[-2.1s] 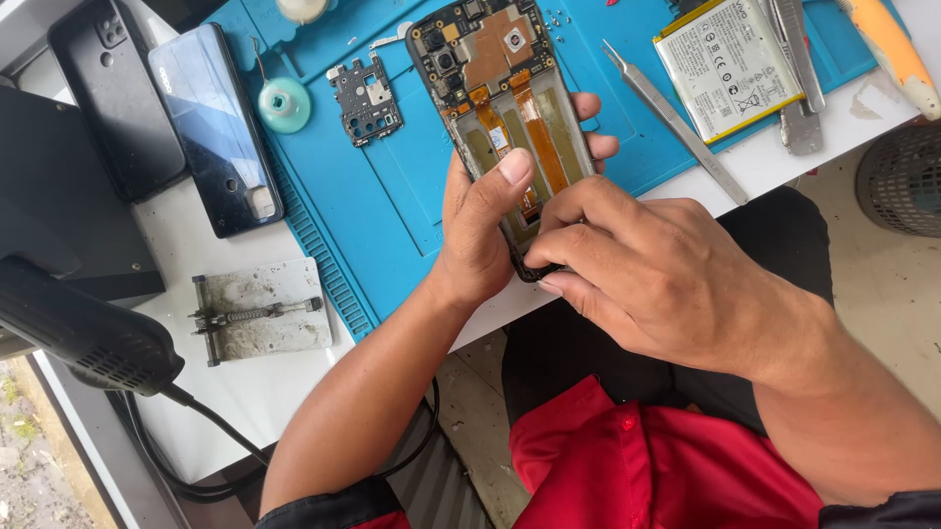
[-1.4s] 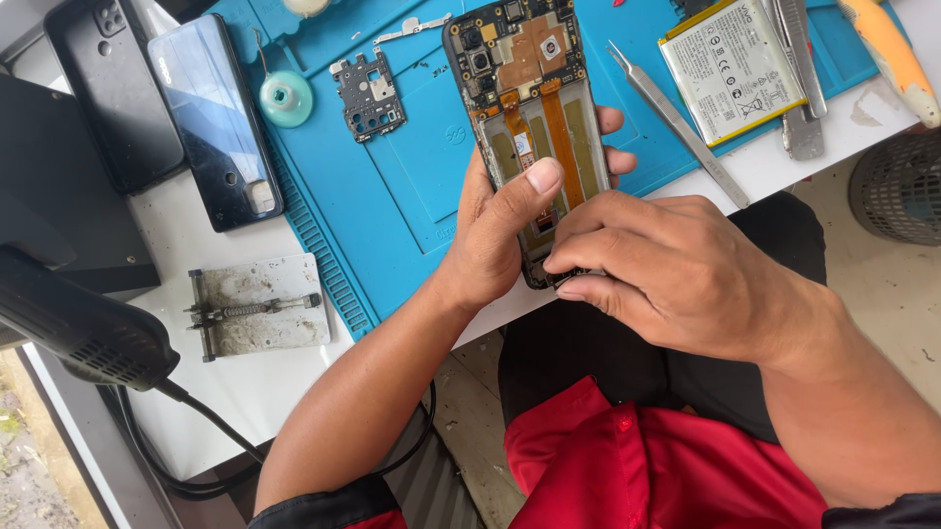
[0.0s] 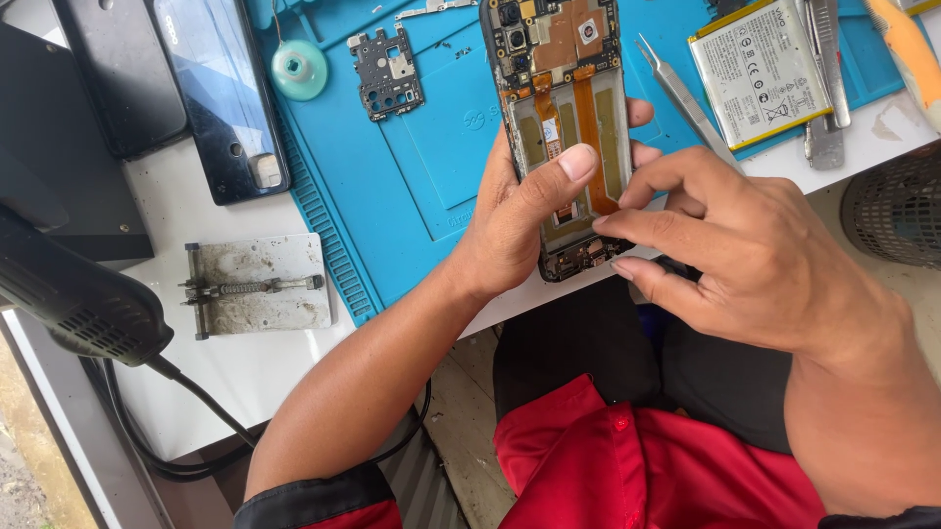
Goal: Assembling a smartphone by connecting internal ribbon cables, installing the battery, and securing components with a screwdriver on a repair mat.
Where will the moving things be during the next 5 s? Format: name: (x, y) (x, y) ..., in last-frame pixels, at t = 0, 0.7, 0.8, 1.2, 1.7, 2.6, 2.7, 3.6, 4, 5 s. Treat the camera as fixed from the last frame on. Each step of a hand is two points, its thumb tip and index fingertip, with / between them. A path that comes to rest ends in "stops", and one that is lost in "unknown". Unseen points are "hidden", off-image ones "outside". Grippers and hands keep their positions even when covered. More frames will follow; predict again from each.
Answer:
opened smartphone with orange ribbon cables: (563, 118) (561, 117) (563, 117) (559, 117) (552, 116) (559, 121) (556, 119) (524, 110) (529, 117) (531, 116)
left hand: (583, 151)/(623, 97) (584, 154)/(611, 86) (586, 153)/(606, 83) (582, 149)/(605, 83) (569, 131)/(605, 92) (581, 135)/(612, 95) (579, 131)/(615, 99) (543, 125)/(595, 68) (559, 138)/(597, 80) (555, 134)/(599, 78)
right hand: (627, 256)/(609, 221) (605, 250)/(589, 225) (605, 252)/(589, 227) (597, 245)/(586, 231) (597, 247)/(584, 227) (595, 243)/(586, 249) (595, 248)/(583, 246) (615, 238)/(600, 208) (623, 204)/(601, 211) (631, 220)/(601, 208)

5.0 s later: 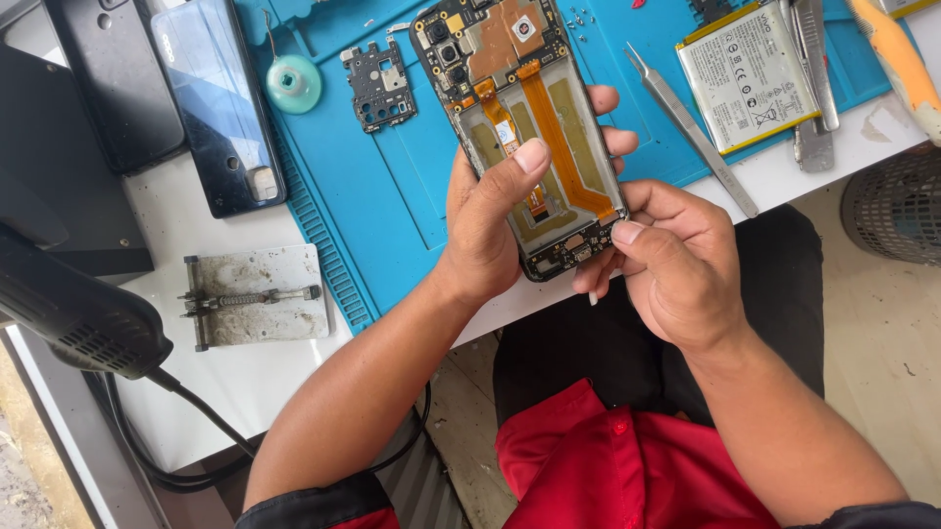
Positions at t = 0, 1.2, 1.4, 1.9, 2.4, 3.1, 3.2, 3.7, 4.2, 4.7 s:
left hand: (540, 145)/(584, 89) (553, 158)/(594, 97) (552, 158)/(592, 95) (549, 155)/(590, 95) (551, 158)/(591, 94) (551, 157)/(592, 94) (552, 158)/(590, 93) (554, 160)/(597, 95) (557, 162)/(598, 99) (570, 181)/(598, 89)
right hand: (621, 226)/(591, 215) (611, 235)/(603, 229) stops

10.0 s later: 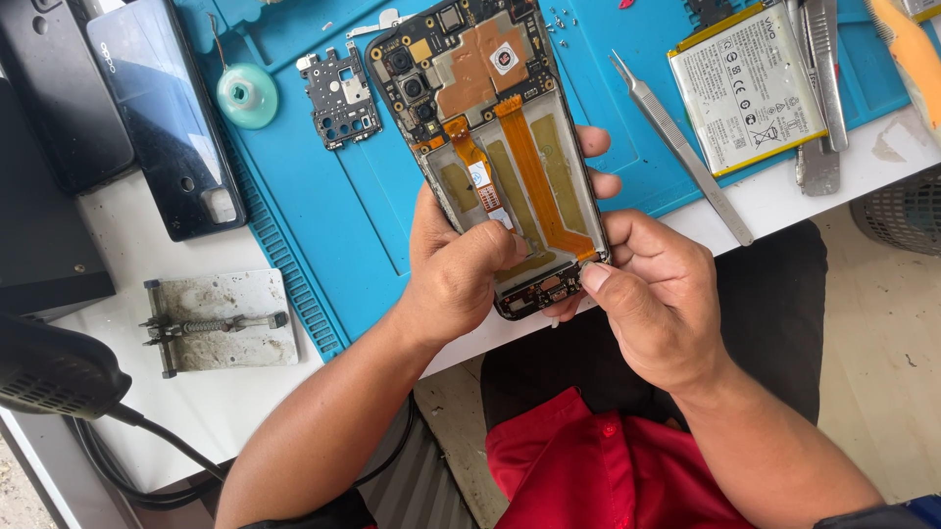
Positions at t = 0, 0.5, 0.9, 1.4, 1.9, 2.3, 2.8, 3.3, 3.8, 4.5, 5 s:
left hand: (527, 213)/(562, 124) (525, 222)/(567, 126) (524, 224)/(569, 127) (525, 213)/(565, 126) (525, 235)/(568, 132) (528, 232)/(572, 133) (532, 227)/(584, 144) (528, 239)/(576, 143) stops

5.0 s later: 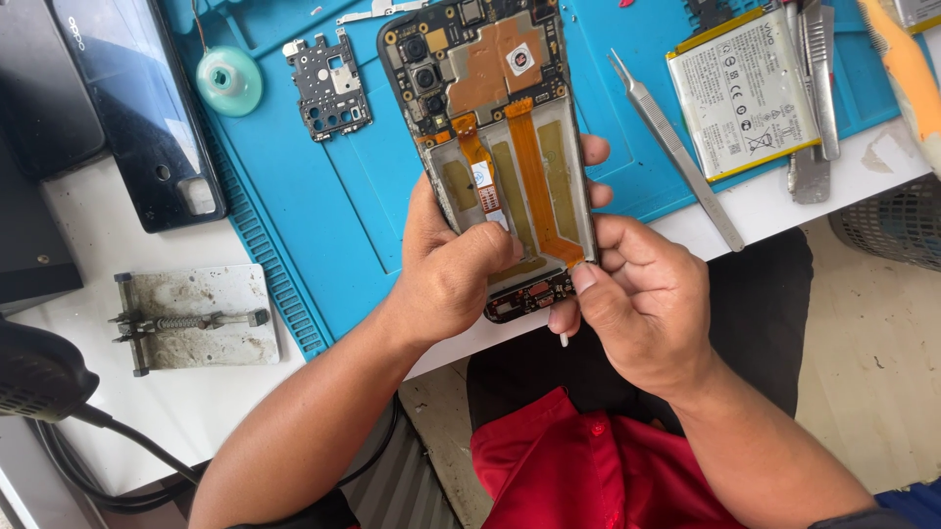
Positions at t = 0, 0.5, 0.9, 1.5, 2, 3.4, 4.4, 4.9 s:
left hand: (516, 244)/(571, 146) (513, 232)/(570, 142) (523, 218)/(567, 145) (517, 218)/(560, 135) (520, 213)/(563, 135) (518, 231)/(570, 150) (496, 173)/(513, 144) (498, 168)/(524, 133)
right hand: (578, 264)/(563, 250) (573, 266)/(553, 235) (566, 265)/(553, 223) (568, 262)/(551, 230) (569, 260)/(553, 238) (588, 267)/(553, 237) (581, 273)/(561, 237) (579, 280)/(565, 244)

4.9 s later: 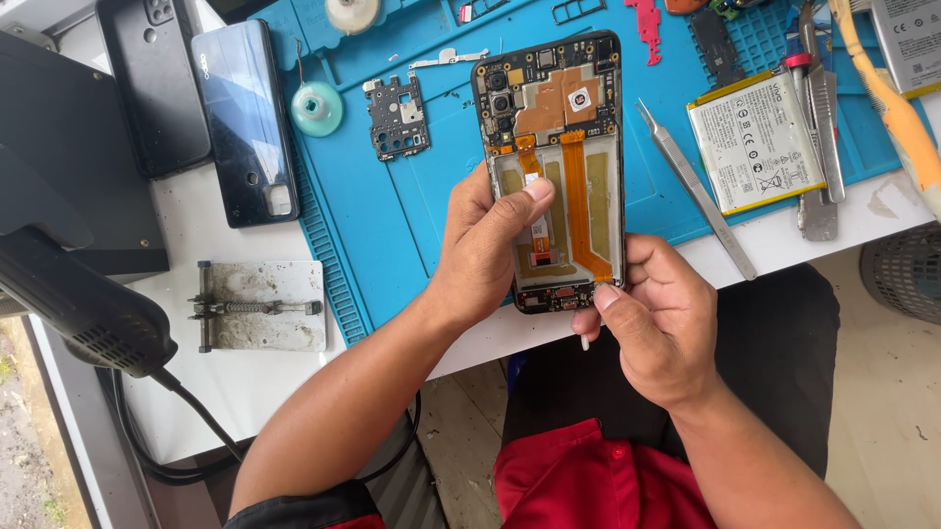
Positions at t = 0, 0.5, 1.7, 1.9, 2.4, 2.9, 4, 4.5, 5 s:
opened smartphone with orange ribbon cables: (553, 175) (574, 163) (559, 182) (575, 174) (588, 171) (584, 175) (566, 199) (569, 197) (591, 179)
left hand: (541, 184)/(564, 158) (567, 238)/(575, 174) (539, 193)/(563, 182) (550, 246)/(569, 200) (564, 236)/(578, 209) (557, 197)/(576, 201) (558, 174)/(564, 221) (563, 172)/(562, 223) (562, 251)/(588, 219)
right hand: (604, 287)/(593, 257) (616, 278)/(606, 251) (591, 297)/(587, 279) (605, 295)/(597, 272) (611, 294)/(602, 269) (598, 293)/(590, 273) (577, 307)/(580, 301) (581, 308)/(584, 302) (604, 299)/(590, 279)

